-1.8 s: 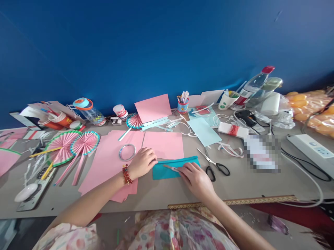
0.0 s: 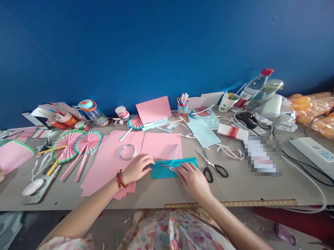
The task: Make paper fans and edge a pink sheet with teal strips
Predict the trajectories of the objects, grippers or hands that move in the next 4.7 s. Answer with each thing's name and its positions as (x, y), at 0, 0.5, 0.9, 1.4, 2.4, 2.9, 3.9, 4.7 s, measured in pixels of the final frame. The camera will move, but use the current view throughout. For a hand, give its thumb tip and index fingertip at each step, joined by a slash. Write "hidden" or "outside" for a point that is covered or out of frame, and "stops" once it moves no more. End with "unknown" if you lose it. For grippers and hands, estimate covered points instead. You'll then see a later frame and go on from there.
white craft knife: (178, 172) (177, 171) (170, 168) (166, 170) (166, 170) (166, 171) (190, 169) (197, 171)
teal paper strip: (170, 155) (173, 158) (170, 152) (169, 153) (170, 156) (170, 156) (163, 149) (163, 149)
left hand: (152, 167)/(155, 165) (152, 166)/(153, 166) (152, 162)/(152, 165) (151, 162)/(151, 164) (152, 162)/(152, 164) (152, 162)/(151, 165) (162, 165)/(160, 168) (167, 168)/(167, 172)
right hand: (180, 172)/(176, 171) (179, 171)/(175, 170) (170, 167)/(168, 167) (166, 169)/(165, 169) (166, 169)/(164, 170) (165, 170)/(164, 172) (185, 173)/(184, 171) (199, 173)/(193, 168)

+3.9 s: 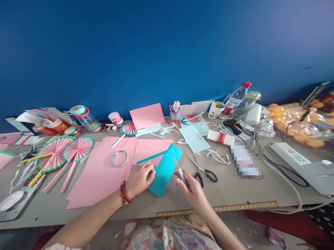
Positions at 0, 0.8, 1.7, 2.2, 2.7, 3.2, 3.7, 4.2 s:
teal paper sheet: (165, 170) (168, 176) (152, 172) stops
white craft knife: (181, 174) (188, 176) (187, 178) (187, 178) (186, 178) (183, 179) (179, 179) (179, 180)
left hand: (155, 171)/(153, 175) (159, 174)/(160, 178) (169, 207)/(170, 176) (173, 208)/(172, 175) unknown
right hand: (176, 178)/(176, 177) (189, 178)/(184, 174) (191, 179)/(185, 174) (191, 180)/(184, 176) (190, 180)/(183, 176) (187, 180)/(181, 178) (182, 181)/(177, 178) (182, 182)/(177, 179)

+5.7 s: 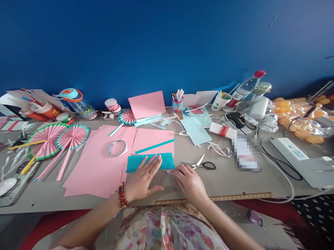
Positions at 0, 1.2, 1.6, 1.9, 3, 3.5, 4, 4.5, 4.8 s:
white craft knife: (175, 173) (185, 176) (185, 176) (185, 176) (182, 169) (181, 169) (180, 170) (175, 172) (174, 172)
black-handled scissors: (199, 165) (207, 168) (202, 164) (202, 156) (200, 142) stops
right hand: (176, 174)/(174, 176) (204, 178)/(204, 165) (203, 173)/(203, 158) (206, 161)/(202, 151) (186, 170)/(181, 167) (183, 170)/(179, 169) (182, 172)/(176, 169) (176, 173)/(172, 171) (176, 173)/(171, 171)

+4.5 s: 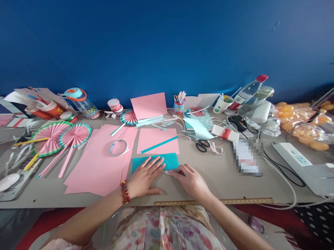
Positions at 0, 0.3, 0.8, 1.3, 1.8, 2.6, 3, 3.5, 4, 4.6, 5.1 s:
teal paper sheet: (156, 163) (157, 163) (160, 161) stops
white craft knife: (175, 174) (174, 174) (177, 171) (176, 172) (173, 173) (172, 173) (170, 174) (168, 174) (166, 175) (164, 174) (163, 174)
left hand: (163, 194)/(167, 164) (155, 181)/(159, 158) (158, 196)/(164, 164) unknown
right hand: (176, 175)/(172, 173) (176, 175)/(171, 172) (179, 173)/(173, 172) (178, 174)/(173, 172) (174, 175)/(169, 173) (174, 174)/(167, 172) (170, 175)/(165, 172) (169, 176)/(164, 174) (168, 175)/(162, 174) (167, 176)/(161, 173) (165, 176)/(159, 173)

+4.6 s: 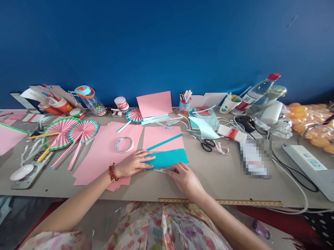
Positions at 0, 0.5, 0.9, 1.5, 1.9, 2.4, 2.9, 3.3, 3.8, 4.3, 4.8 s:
white craft knife: (169, 172) (168, 171) (164, 172) (163, 172) (160, 173) (170, 173) (203, 160) (213, 167) stops
teal paper strip: hidden hidden hidden hidden hidden hidden hidden hidden (167, 158) (160, 165) (153, 173)
right hand: (171, 173)/(165, 171) (169, 173)/(163, 171) (166, 174)/(161, 171) (164, 174)/(159, 171) (162, 175)/(158, 172) (176, 175)/(167, 170) (204, 161)/(199, 156) (181, 159)/(175, 156) (186, 155)/(178, 152) (184, 156)/(178, 153) (184, 157)/(178, 155)

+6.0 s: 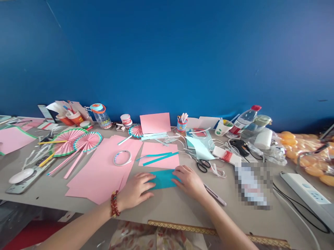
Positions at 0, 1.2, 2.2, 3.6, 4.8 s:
left hand: (151, 188)/(156, 180) (151, 189)/(152, 189) (148, 189)/(148, 192) (141, 185)/(136, 188) (155, 235)/(154, 195)
right hand: (173, 178)/(172, 175) (171, 185)/(172, 188) (172, 190)/(172, 193) (157, 188)/(161, 190) (158, 188)/(161, 190)

